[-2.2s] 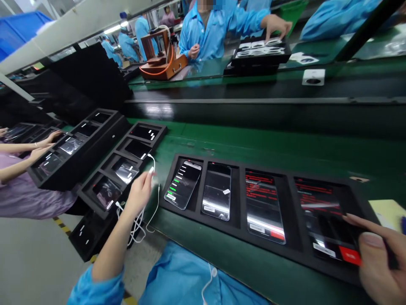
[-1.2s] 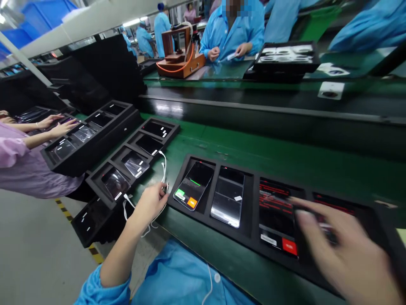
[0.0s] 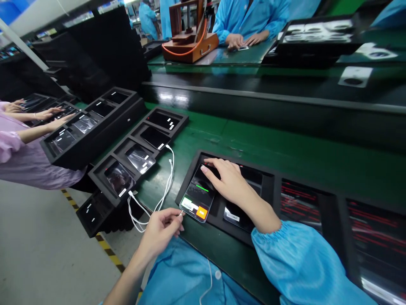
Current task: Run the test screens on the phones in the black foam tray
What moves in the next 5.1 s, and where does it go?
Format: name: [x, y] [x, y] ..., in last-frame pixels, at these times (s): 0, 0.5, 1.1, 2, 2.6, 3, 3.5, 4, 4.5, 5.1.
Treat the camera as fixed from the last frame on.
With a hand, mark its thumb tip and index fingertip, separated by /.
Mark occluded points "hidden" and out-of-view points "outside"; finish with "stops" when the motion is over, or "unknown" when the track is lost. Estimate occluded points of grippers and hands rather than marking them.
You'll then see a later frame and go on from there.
thin white earphone cable: [176, 223] [175, 227] [176, 228] [176, 233] stops
left hand: [188, 215]/[187, 219] [186, 214]/[187, 219] [191, 214]/[186, 221] [189, 204]/[181, 218] [187, 201]/[178, 217] [188, 200]/[178, 216] [187, 199]/[178, 216] [187, 199]/[178, 216] [186, 199]/[179, 215] [187, 195]/[177, 214]
right hand: [202, 168]/[202, 164] [204, 167]/[203, 166] [204, 166]/[203, 170] [201, 169]/[198, 165] [204, 175]/[202, 168] [205, 173]/[202, 169] [205, 177]/[202, 169] [202, 181]/[200, 169] [205, 175]/[201, 169] [204, 174]/[200, 170]

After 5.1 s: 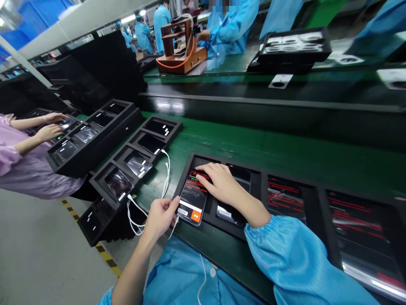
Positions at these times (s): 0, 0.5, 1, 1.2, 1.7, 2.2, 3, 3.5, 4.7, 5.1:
smartphone with lit test screen: [285, 201] [285, 201] [285, 201] [285, 201] [285, 201] [285, 201] [285, 201] [285, 201] [290, 220] [302, 228]
thin white earphone cable: [172, 231] [172, 231] [174, 232] [174, 232] [174, 232] [174, 232] [174, 232] [175, 230] [256, 279] [258, 284]
left hand: [181, 195]/[173, 214] [183, 195]/[172, 215] [176, 190]/[175, 216] [175, 191]/[175, 217] [174, 194]/[174, 219] [175, 195]/[173, 220] [177, 195]/[173, 218] [183, 214]/[184, 230] [287, 261]/[279, 284] [289, 263]/[283, 290]
right hand: [198, 176]/[194, 172] [197, 174]/[194, 171] [198, 175]/[194, 171] [194, 180]/[193, 173] [184, 197]/[184, 177] [180, 202]/[178, 178] [181, 202]/[178, 175] [194, 175]/[192, 168] [288, 183]/[293, 182] [307, 190]/[306, 190]

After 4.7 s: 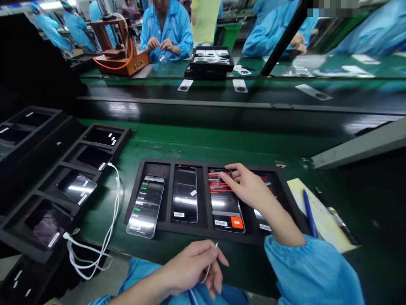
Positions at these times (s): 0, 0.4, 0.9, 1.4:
smartphone with lit test screen: [226, 202] [233, 207] [227, 215] [228, 216]
thin white earphone cable: [208, 268] [210, 272] [216, 272] [215, 272]
right hand: [220, 172]/[224, 170] [230, 176]/[231, 174] [225, 182]/[221, 180] [224, 181]/[220, 182]

